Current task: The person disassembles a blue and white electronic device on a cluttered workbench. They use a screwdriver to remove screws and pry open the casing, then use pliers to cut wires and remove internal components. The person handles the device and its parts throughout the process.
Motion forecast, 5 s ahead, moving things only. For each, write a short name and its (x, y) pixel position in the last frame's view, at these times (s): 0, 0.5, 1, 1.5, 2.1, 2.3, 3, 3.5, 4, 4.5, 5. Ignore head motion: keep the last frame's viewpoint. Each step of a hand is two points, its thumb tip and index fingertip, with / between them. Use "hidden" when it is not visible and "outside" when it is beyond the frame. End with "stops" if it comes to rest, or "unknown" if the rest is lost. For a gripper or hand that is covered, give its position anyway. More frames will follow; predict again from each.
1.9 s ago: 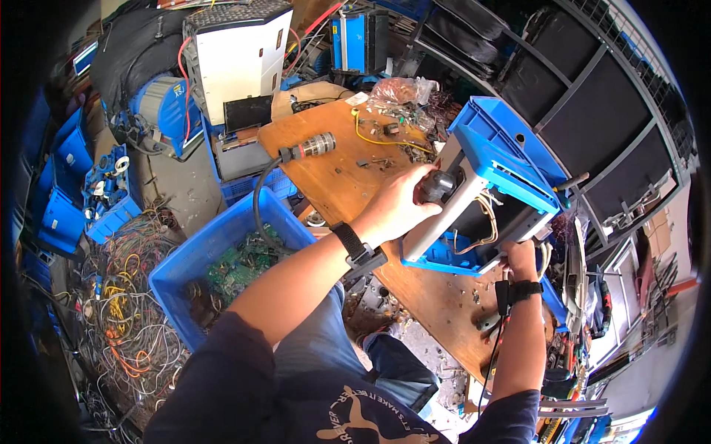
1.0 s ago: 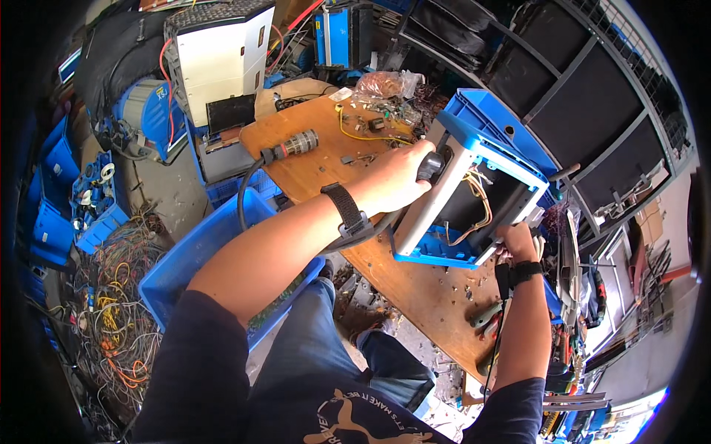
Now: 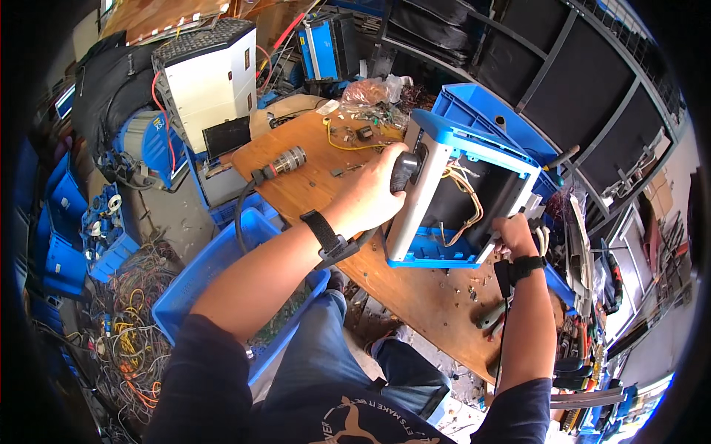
blue and white device casing: (461, 192) (461, 193) (438, 196) (446, 190) (450, 191) (435, 183) (468, 194) (464, 193) (461, 189) stops
black plug with thick cable: (403, 171) (403, 172) (407, 198) stops
left hand: (399, 193)/(402, 152) (402, 193)/(401, 149) (407, 147)/(385, 107) (453, 96)/(424, 87) (431, 100)/(417, 101) (435, 105)/(420, 102) (438, 116)/(423, 109) (436, 124)/(426, 119) (453, 133)/(439, 125) (462, 138)/(443, 127) (458, 136)/(444, 122)
right hand: (495, 222)/(493, 230) (493, 223)/(492, 233) (484, 220)/(480, 235) (482, 221)/(477, 221) (482, 228)/(487, 227) (503, 228)/(499, 233) (426, 224)/(434, 190) (415, 205)/(419, 181) (405, 208)/(405, 195) (391, 202)/(379, 186) (390, 197)/(379, 193)

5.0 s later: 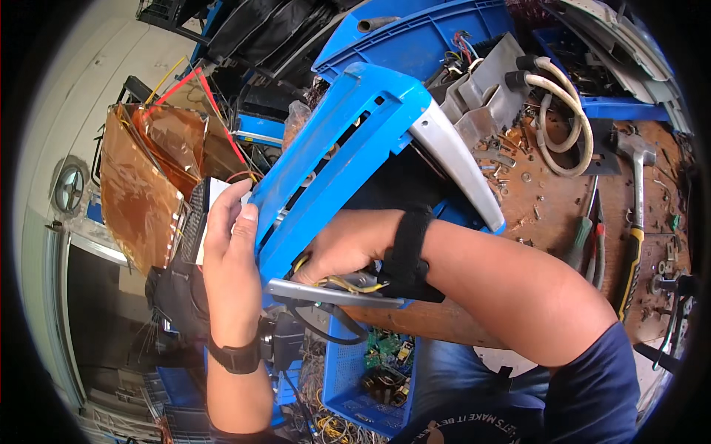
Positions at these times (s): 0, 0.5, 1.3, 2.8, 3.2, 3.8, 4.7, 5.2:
blue and white device casing: (364, 178) (363, 179) (362, 178) (364, 180) (352, 192) (357, 199) (356, 209) (375, 203)
black plug with thick cable: (300, 304) (300, 304) (300, 304) (300, 304) (300, 304) (298, 289) (287, 288) (295, 290)
left hand: (246, 206)/(251, 187) (245, 209)/(248, 190) (252, 212)/(248, 191) (252, 212)/(244, 189) (257, 289)/(244, 251) (330, 289)/(310, 265) (313, 284)/(305, 254) (319, 286)/(309, 258)
right hand: (299, 283)/(307, 272) (307, 272)/(307, 266) (329, 290)/(308, 277) (325, 283)/(320, 274) (317, 275)/(309, 261) (313, 262)/(315, 262) (392, 261)/(366, 224) (463, 331)/(461, 301)

